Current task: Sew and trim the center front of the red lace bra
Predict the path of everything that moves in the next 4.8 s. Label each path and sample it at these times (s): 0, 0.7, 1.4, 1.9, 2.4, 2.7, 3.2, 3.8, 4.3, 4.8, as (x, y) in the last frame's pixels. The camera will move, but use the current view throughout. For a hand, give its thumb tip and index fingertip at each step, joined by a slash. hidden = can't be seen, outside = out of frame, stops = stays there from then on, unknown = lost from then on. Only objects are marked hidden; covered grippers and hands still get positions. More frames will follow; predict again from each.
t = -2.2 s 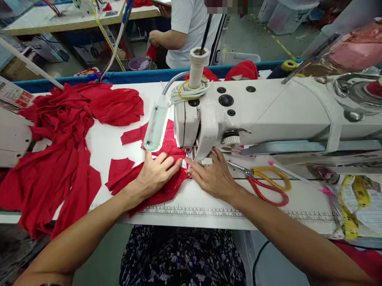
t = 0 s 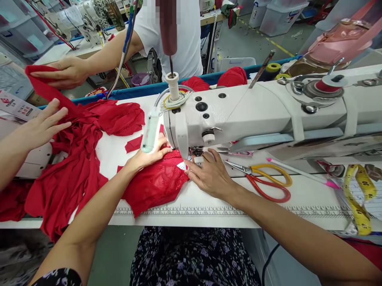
right hand: (187, 170)/(185, 162) (187, 171)/(190, 167) (188, 170)/(190, 166) (190, 168)/(190, 166) (192, 167)/(192, 168) (191, 168)/(191, 166) (191, 168)/(191, 165) (190, 169)/(194, 170) stops

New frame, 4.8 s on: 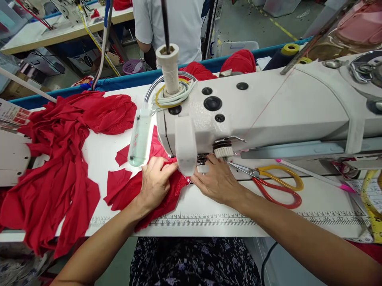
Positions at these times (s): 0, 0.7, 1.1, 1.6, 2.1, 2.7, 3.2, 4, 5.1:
left hand: (164, 167)/(178, 161) (165, 169)/(178, 163) (166, 168)/(178, 163) (174, 169)/(175, 159) (170, 169)/(181, 165) (171, 171)/(180, 167) (174, 171)/(179, 170) (172, 173)/(182, 166) (174, 172)/(182, 164)
right hand: (191, 173)/(196, 175) (195, 173)/(186, 177) (198, 174)/(192, 177) (203, 172)/(198, 178) (202, 172)/(197, 176) (202, 171)/(191, 168) (203, 168)/(193, 166) (204, 173)/(195, 175) (202, 171)/(196, 174)

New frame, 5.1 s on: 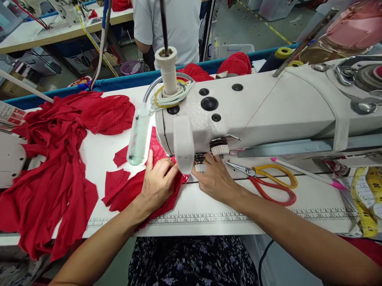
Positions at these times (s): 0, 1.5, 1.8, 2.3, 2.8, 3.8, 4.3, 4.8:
red lace bra piece: (150, 176) (150, 177) (150, 173) (151, 170) (148, 174) (146, 173) (141, 172) (146, 153)
left hand: (172, 172)/(180, 163) (174, 170)/(181, 163) (173, 167)/(179, 161) (173, 168)/(180, 161) (175, 170)/(180, 168) (178, 196)/(180, 181) (170, 182)/(166, 183) (160, 166)/(160, 158)
right hand: (200, 171)/(194, 173) (204, 172)/(198, 175) (204, 172)/(199, 177) (203, 174)/(192, 177) (200, 177)/(185, 172) (196, 179)/(180, 173) (180, 170)/(178, 166) (183, 172)/(183, 174)

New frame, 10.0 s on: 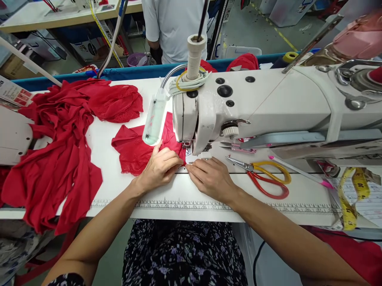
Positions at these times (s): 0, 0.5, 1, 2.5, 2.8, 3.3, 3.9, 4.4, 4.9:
left hand: (178, 163)/(182, 165) (174, 164)/(186, 166) (175, 162)/(182, 160) (181, 159)/(182, 158) (180, 156)/(180, 157) (181, 156)/(182, 158) (180, 157)/(184, 158) (177, 159)/(187, 158) (176, 160)/(182, 159)
right hand: (190, 168)/(189, 169) (191, 166)/(185, 162) (191, 167)/(188, 168) (194, 162)/(188, 160) (193, 162)/(187, 159) (194, 162)/(189, 162) (194, 162)/(191, 164) (196, 159)/(187, 161) (194, 162)/(185, 159)

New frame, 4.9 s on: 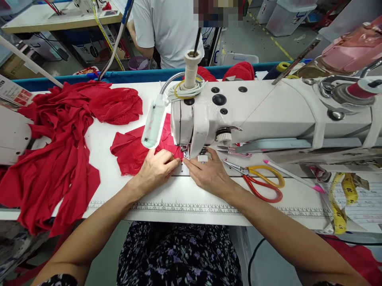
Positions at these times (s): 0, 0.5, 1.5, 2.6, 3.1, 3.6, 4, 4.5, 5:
red lace bra piece: (146, 150) (145, 149) (145, 149) (142, 146) (141, 143) (139, 140) (123, 164) (129, 202) (122, 225)
left hand: (174, 162)/(180, 161) (180, 157)/(178, 160) (177, 163)/(179, 164) (170, 160)/(181, 156) (170, 153)/(179, 151) (169, 148)/(173, 148) (135, 149)/(136, 149) (136, 188)/(133, 185) (139, 189)/(138, 191)
right hand: (191, 165)/(183, 162) (191, 166)/(184, 163) (193, 163)/(182, 160) (194, 163)/(183, 156) (205, 155)/(198, 158) (192, 159)/(191, 163) (185, 168)/(179, 168) (147, 201)/(145, 202) (122, 255)/(121, 226)

